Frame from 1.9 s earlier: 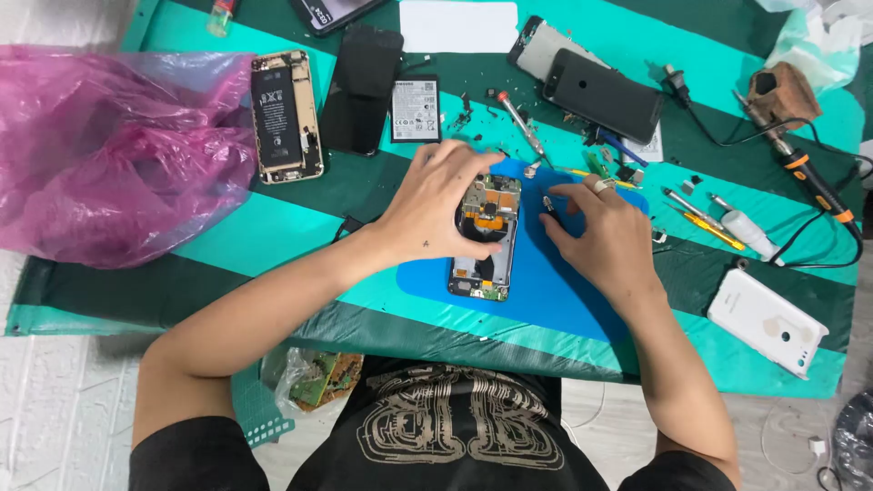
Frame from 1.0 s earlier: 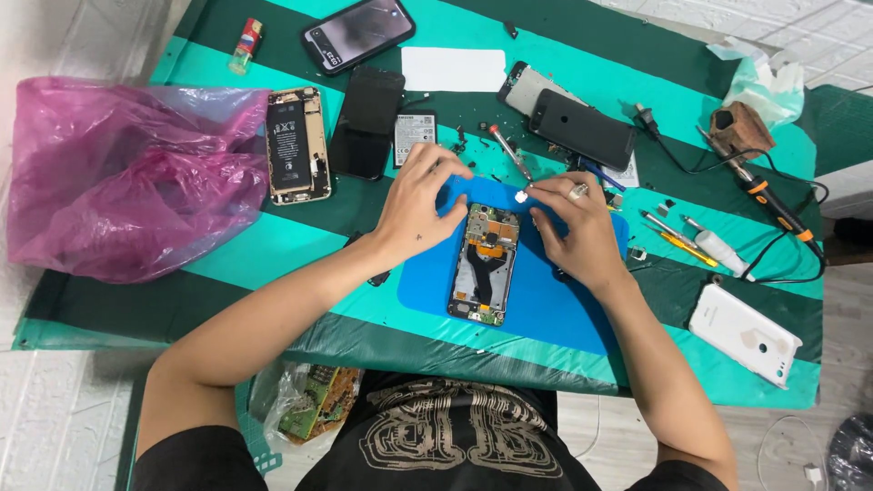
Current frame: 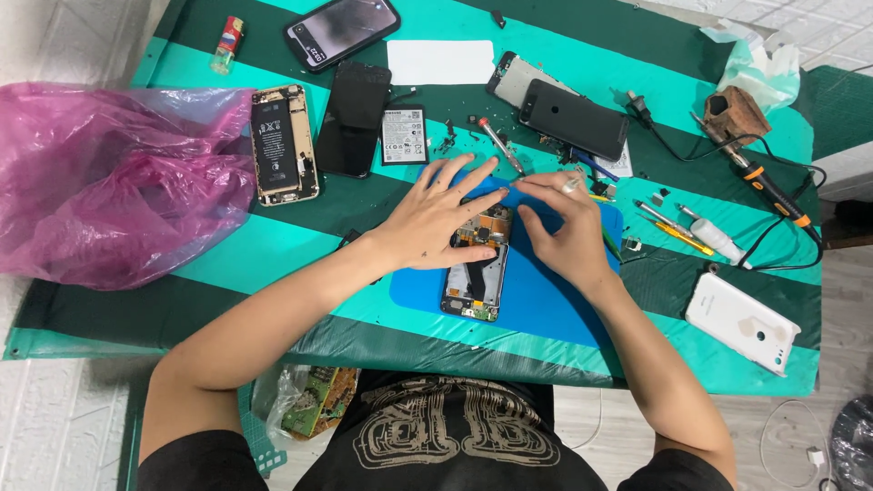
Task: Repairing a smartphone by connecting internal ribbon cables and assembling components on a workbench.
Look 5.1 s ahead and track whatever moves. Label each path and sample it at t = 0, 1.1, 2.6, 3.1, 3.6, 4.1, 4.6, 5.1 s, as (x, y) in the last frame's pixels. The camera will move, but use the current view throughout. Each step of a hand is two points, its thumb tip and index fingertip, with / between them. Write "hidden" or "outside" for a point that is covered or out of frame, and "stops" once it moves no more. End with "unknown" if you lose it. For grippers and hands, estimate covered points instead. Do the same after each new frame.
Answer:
small silver metal bracket: hidden (497, 231) (494, 230) (471, 229) (469, 232) (475, 231) hidden hidden
left hand: (494, 256)/(505, 194) (491, 223)/(490, 219) (488, 222)/(489, 224) (468, 226)/(465, 224) (463, 228)/(459, 229) (468, 230)/(461, 235) (474, 220)/(459, 232) (472, 219)/(460, 229)
right hand: (522, 206)/(514, 185) (495, 243)/(499, 227) (504, 232)/(498, 223) (510, 222)/(510, 207) (514, 222)/(509, 212) stops

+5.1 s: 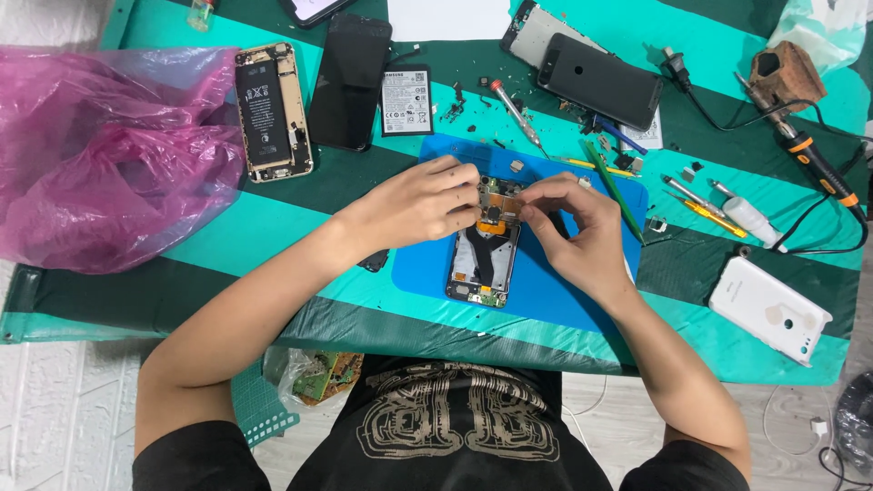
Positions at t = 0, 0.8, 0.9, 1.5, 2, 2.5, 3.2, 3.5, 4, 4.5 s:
black precision screwdriver: hidden hidden hidden hidden hidden (559, 222) (580, 196) (600, 192) (596, 196) (662, 158)
left hand: (480, 199)/(466, 209) (480, 200)/(468, 208) (480, 202)/(466, 209) (483, 198)/(466, 205) (477, 204)/(468, 209) (479, 201)/(466, 208) (469, 199)/(459, 214) (471, 202)/(463, 213) (472, 210)/(463, 214) (476, 216)/(475, 212)
right hand: (526, 206)/(522, 195) (525, 206)/(522, 196) (526, 206)/(521, 196) (525, 208)/(519, 197) (526, 207)/(519, 198) (565, 187)/(564, 175) (578, 203)/(569, 184) (613, 190)/(604, 165) (580, 194)/(582, 169) (650, 153)/(669, 127)

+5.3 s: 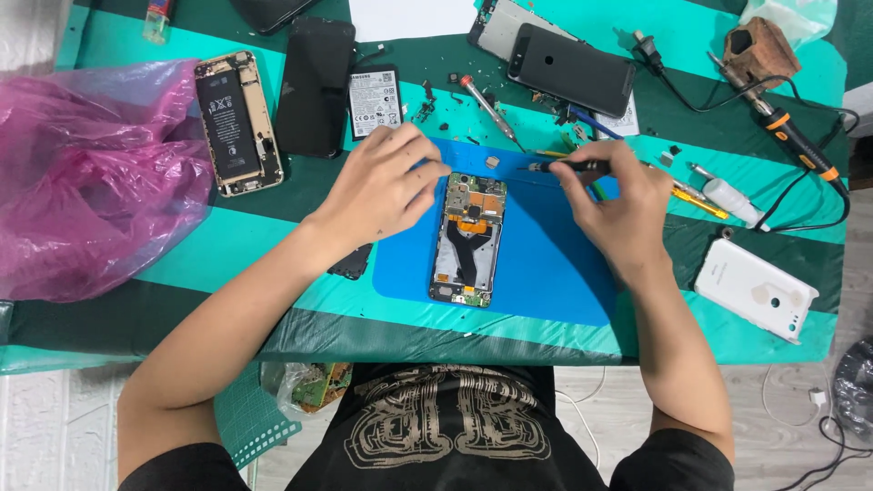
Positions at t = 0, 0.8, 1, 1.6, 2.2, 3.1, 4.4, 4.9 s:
black precision screwdriver: (570, 166) (595, 162) (595, 162) (623, 160) (539, 204) (554, 197) (585, 193) (598, 162)
left hand: (435, 173)/(435, 179) (491, 160)/(493, 162) (488, 160)/(485, 166) (501, 163)/(502, 164) (508, 186)/(509, 184) (494, 152)/(490, 159) (521, 178)/(537, 167) (513, 154)/(520, 146)
right hand: (556, 164)/(573, 159) (583, 153)/(593, 152) (581, 155)/(593, 152) (619, 160)/(665, 112) (522, 187)/(513, 186) (540, 180)/(537, 181) (558, 186)/(540, 192) (601, 166)/(610, 160)

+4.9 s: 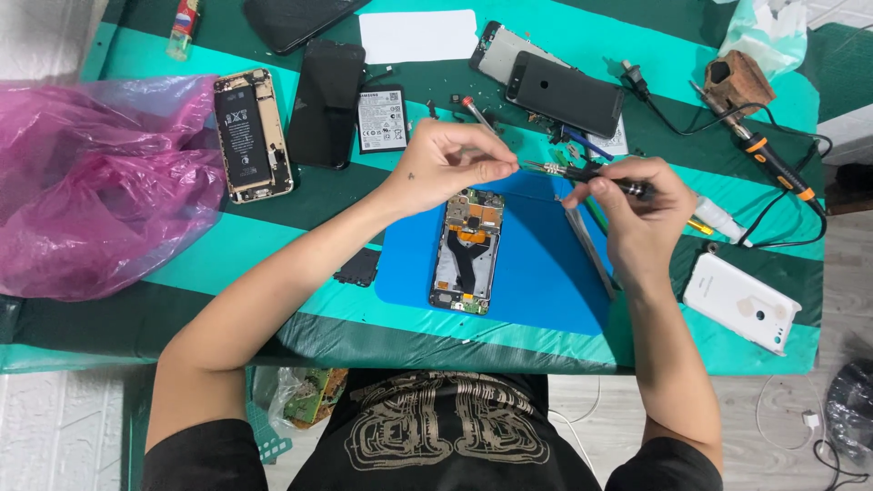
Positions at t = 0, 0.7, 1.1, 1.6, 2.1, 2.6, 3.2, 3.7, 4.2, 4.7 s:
black precision screwdriver: (589, 177) (584, 194) (585, 191) (579, 190) (544, 200) hidden hidden hidden hidden hidden
left hand: (511, 168)/(517, 161) (519, 187)/(517, 180) (516, 184)/(516, 181) (512, 177)/(515, 180) (488, 191)/(502, 191) (439, 217)/(455, 205) (420, 216)/(434, 216) (421, 217)/(424, 218) stops
right hand: (593, 180)/(601, 176) (588, 192)/(587, 188) (588, 185)/(587, 177) (579, 187)/(576, 182) (546, 194)/(545, 188) (456, 209)/(442, 197) (450, 215)/(436, 197) (448, 215)/(438, 200) (442, 199)/(449, 203) (435, 207)/(433, 192)

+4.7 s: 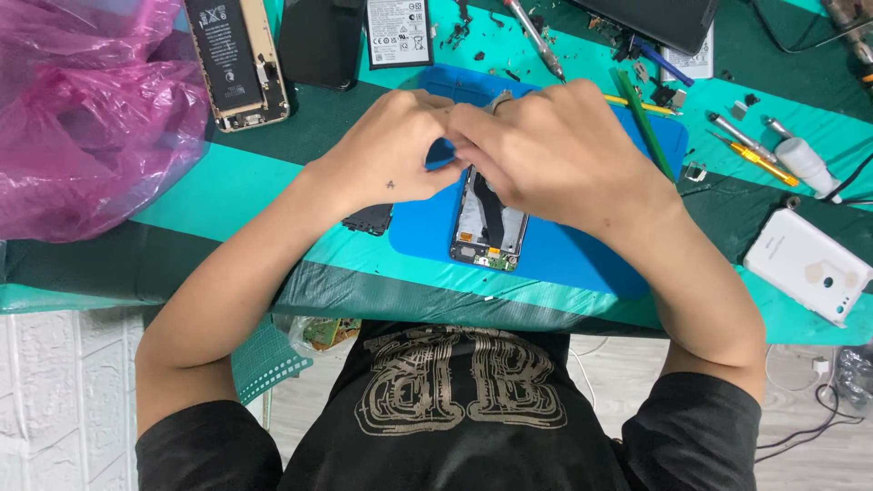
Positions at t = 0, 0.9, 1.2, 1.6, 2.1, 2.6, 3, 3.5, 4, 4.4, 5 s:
right hand: (467, 144)/(466, 124) (484, 144)/(467, 136) (461, 142)/(469, 135) (459, 149)/(473, 137) (461, 152)/(470, 138) (466, 142)/(460, 132) (468, 134)/(462, 128) (476, 137)/(470, 133) (471, 149)/(443, 127) (470, 160)/(456, 129) (477, 156)/(446, 126)

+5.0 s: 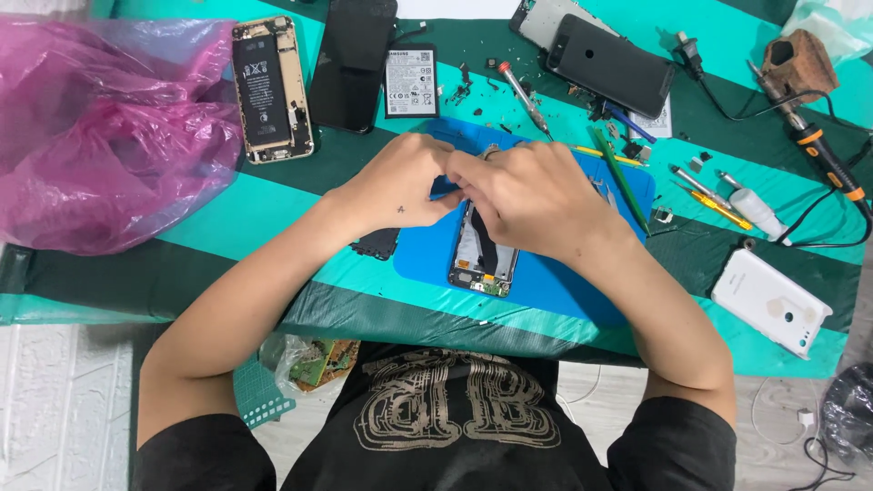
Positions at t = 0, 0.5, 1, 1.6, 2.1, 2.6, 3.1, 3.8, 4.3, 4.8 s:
opened smartphone with exposed circuit board: (486, 240) (486, 240) (507, 223) (487, 199) (516, 182) (539, 174) (541, 180) (538, 176) (536, 179) (549, 175)
black precision screwdriver: hidden (690, 190) (641, 216) (567, 262) stops
left hand: (461, 190)/(456, 188) (536, 252)/(512, 152) (500, 264)/(510, 159) (471, 204)/(477, 143) (505, 218)/(498, 133) (516, 230)/(502, 117) (506, 225)/(499, 112) (515, 228)/(500, 117) (523, 235)/(520, 137) (525, 232)/(517, 133)
right hand: (477, 190)/(451, 164) (616, 179)/(605, 165) (564, 222)/(570, 204) (560, 197)/(561, 183) (518, 250)/(535, 156) (494, 262)/(538, 138) (505, 262)/(559, 139) (496, 267)/(533, 156) (488, 269)/(527, 153) (495, 240)/(567, 139)

